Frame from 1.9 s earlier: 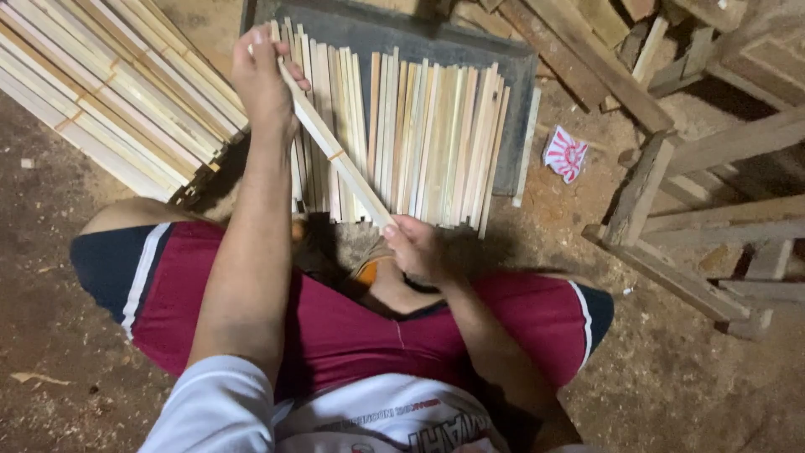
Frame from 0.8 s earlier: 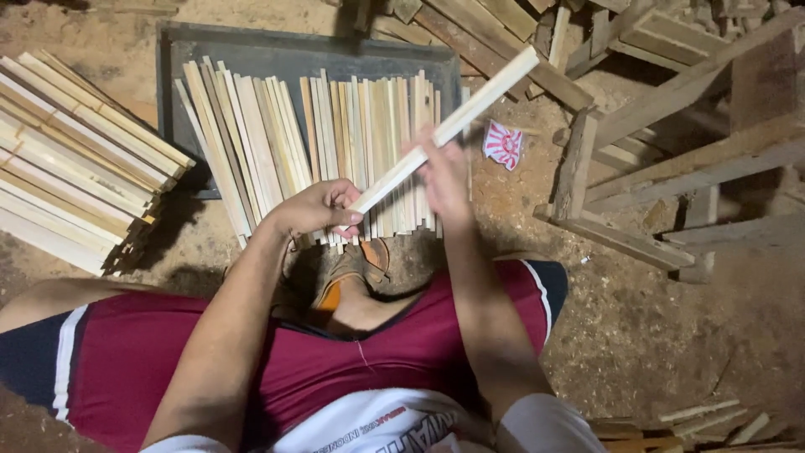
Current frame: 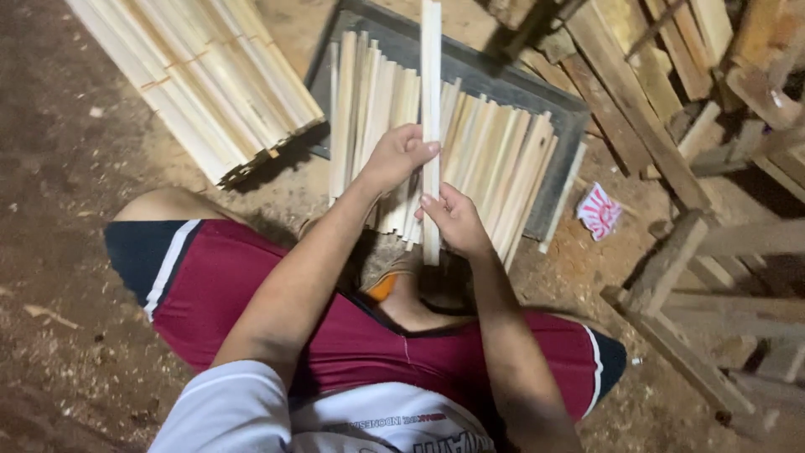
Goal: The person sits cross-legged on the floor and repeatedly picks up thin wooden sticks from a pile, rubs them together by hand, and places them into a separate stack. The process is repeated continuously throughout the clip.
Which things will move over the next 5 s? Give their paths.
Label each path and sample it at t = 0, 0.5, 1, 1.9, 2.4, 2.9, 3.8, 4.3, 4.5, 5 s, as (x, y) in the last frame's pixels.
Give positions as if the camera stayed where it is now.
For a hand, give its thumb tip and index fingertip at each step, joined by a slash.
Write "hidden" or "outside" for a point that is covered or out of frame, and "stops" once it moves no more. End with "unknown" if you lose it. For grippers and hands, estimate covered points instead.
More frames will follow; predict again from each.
bundle of thin wooden sticks: (431, 132) (326, 92) (266, 47) (278, 60) (278, 60) (278, 60) (278, 60) hidden hidden hidden
bundle of thin wooden sticks: hidden hidden hidden hidden hidden hidden (416, 106) (450, 143) (466, 141) (452, 156)
left hand: (433, 146)/(429, 137) (330, 106)/(314, 92) (276, 91)/(244, 67) (314, 76)/(320, 60) (342, 163)/(327, 159) (332, 161)/(331, 170) (384, 170)/(385, 173) (433, 142)/(444, 139) (445, 132)/(467, 142) (462, 145)/(474, 143)
right hand: (426, 199)/(422, 192) (341, 162)/(347, 149) (285, 97)/(292, 87) (325, 110)/(328, 98) (373, 169)/(376, 167) (371, 176)/(370, 175) (396, 151)/(396, 161) (466, 202)/(474, 195) (466, 216)/(475, 210) (468, 217)/(476, 205)

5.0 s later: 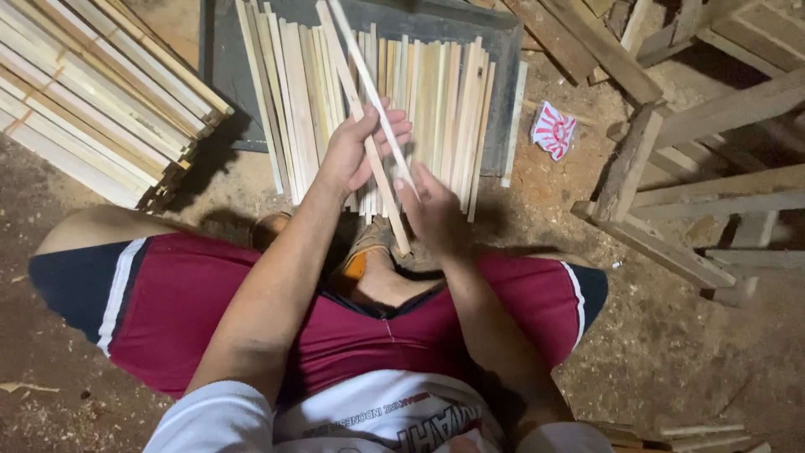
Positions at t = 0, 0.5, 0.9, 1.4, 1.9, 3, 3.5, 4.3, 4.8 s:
bundle of thin wooden sticks: (366, 123) (372, 122) (359, 125) (199, 127) (171, 128) (309, 84) (288, 85) (144, 130) (170, 118)
left hand: (374, 108)/(388, 101) (374, 101)/(395, 89) (367, 101)/(383, 105) (153, 61)/(188, 66) (131, 72)/(165, 77) (288, 75)/(334, 89) (259, 74)/(312, 94) (115, 79)/(138, 102) (152, 75)/(180, 98)
right hand: (398, 186)/(406, 168) (396, 189)/(390, 182) (383, 196)/(378, 194) (284, 168)/(284, 168) (260, 161)/(278, 163) (351, 190)/(355, 169) (343, 186)/(345, 166) (263, 155)/(278, 163) (282, 141)/(292, 141)

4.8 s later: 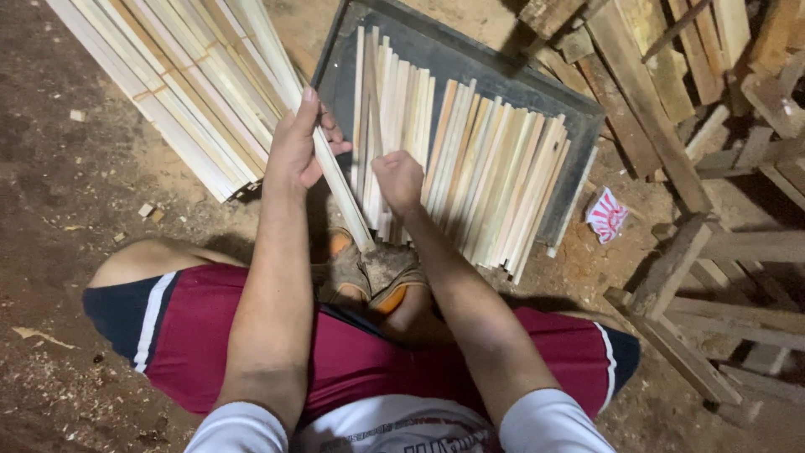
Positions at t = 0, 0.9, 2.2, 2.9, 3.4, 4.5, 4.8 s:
bundle of thin wooden sticks: (311, 128) (490, 173) (522, 152) (477, 148) (594, 188) (541, 171) (513, 214)
left hand: (313, 88)/(324, 112) (501, 145)/(505, 165) (570, 191)/(549, 185) (520, 134)/(514, 145) (523, 183)/(516, 211) (563, 186)/(560, 164) (545, 184)/(542, 186)
right hand: (376, 162)/(382, 163) (493, 240)/(501, 236) (489, 225)/(484, 229) (485, 218)/(507, 204) (566, 182)/(578, 171) (497, 205)/(508, 200) (565, 234)/(570, 220)

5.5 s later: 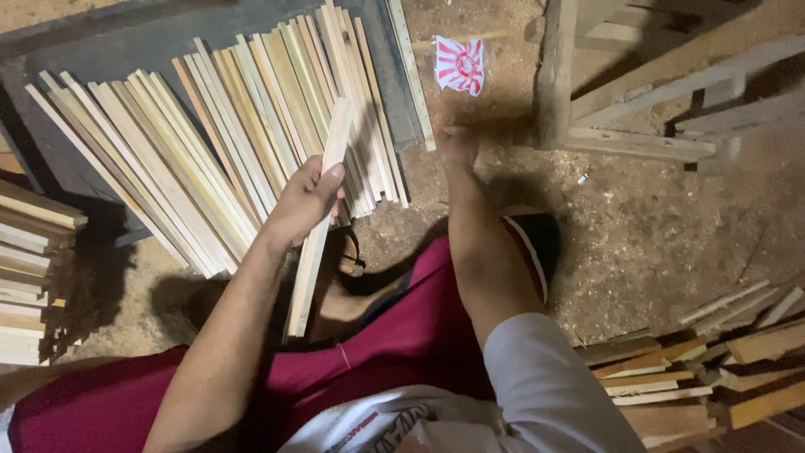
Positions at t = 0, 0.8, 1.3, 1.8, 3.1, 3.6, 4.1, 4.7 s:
bundle of thin wooden sticks: (321, 214) (311, 250) (231, 290) (211, 273) (199, 251) (104, 238) (95, 241) (38, 273)
left hand: (337, 165)/(342, 173) (333, 195)/(322, 155) (259, 233)/(277, 237) (210, 205)/(233, 191) (223, 218)/(180, 182) (91, 201)/(122, 198) (86, 207)/(126, 209) (33, 236)/(40, 227)
right hand: (430, 118)/(433, 115) (375, 144)/(374, 136) (318, 150)/(312, 168) (258, 244)/(240, 230) (250, 267)/(263, 205) (236, 289)/(227, 253) (242, 295)/(237, 265) (179, 311)/(173, 283)

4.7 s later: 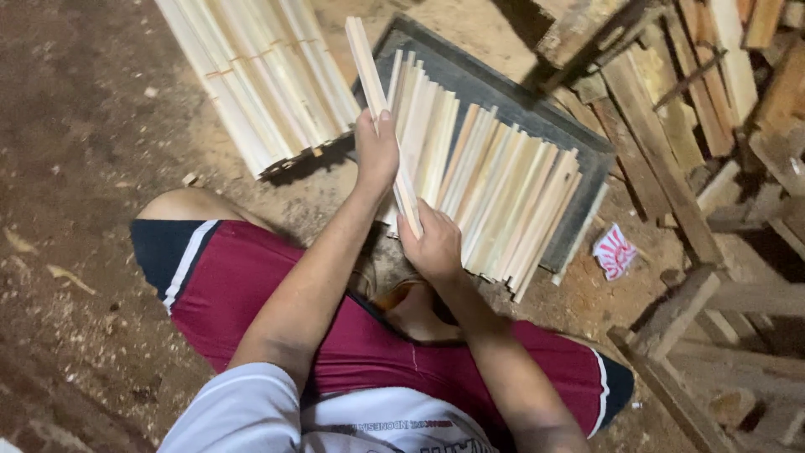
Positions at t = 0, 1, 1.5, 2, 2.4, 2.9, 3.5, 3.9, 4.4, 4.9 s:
bundle of thin wooden sticks: (384, 128) (217, 68) (235, 78) (219, 73) stops
bundle of thin wooden sticks: hidden hidden hidden hidden (394, 103) (395, 110) (415, 115) (455, 125) (453, 138) (445, 145)
left hand: (384, 109)/(373, 107) (226, 94)/(211, 79) (229, 86)/(212, 76) (387, 116)/(393, 123) (385, 173)/(384, 178) (376, 177)/(367, 179) (406, 176)/(408, 175) (468, 205)/(456, 199) (458, 159)/(456, 149) (456, 153)/(454, 149)
right hand: (400, 215)/(413, 199) (252, 141)/(259, 115) (264, 154)/(271, 114) (400, 171)/(398, 174) (400, 199)/(414, 205) (409, 205)/(414, 211) (428, 195)/(428, 198) (461, 205)/(459, 201) (473, 219)/(469, 212) (451, 223)/(446, 216)

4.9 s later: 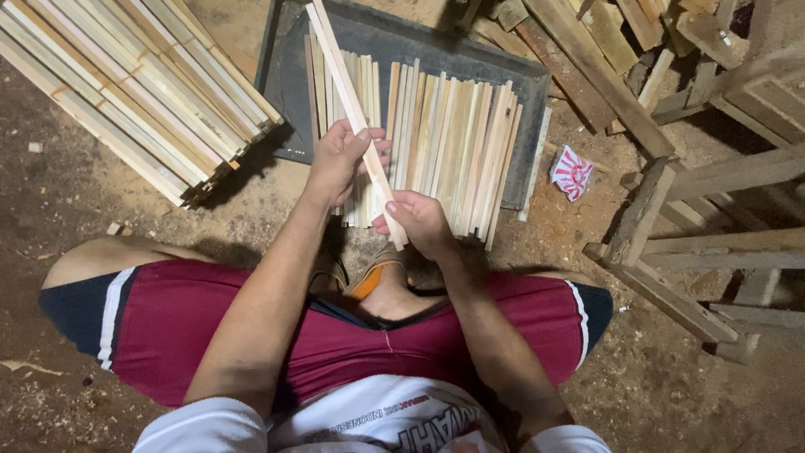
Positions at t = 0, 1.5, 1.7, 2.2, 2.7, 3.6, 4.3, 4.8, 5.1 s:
bundle of thin wooden sticks: (357, 123) (277, 121) (303, 121) (316, 104) (263, 117) (257, 110) (418, 121) (445, 123) (424, 111)
left hand: (369, 130)/(368, 125) (260, 120)/(277, 118) (289, 120)/(300, 112) (313, 119)/(326, 113) (263, 101)/(259, 90) (250, 89)/(256, 89) (419, 119)/(424, 125) (454, 118)/(456, 119) (444, 113)/(439, 108)
right hand: (388, 203)/(384, 196) (332, 167)/(341, 169) (352, 180)/(353, 178) (341, 181)/(345, 178) (343, 164)/(338, 168) (339, 153)/(344, 152) (415, 181)/(426, 175) (468, 189)/(470, 175) (507, 189)/(484, 175)

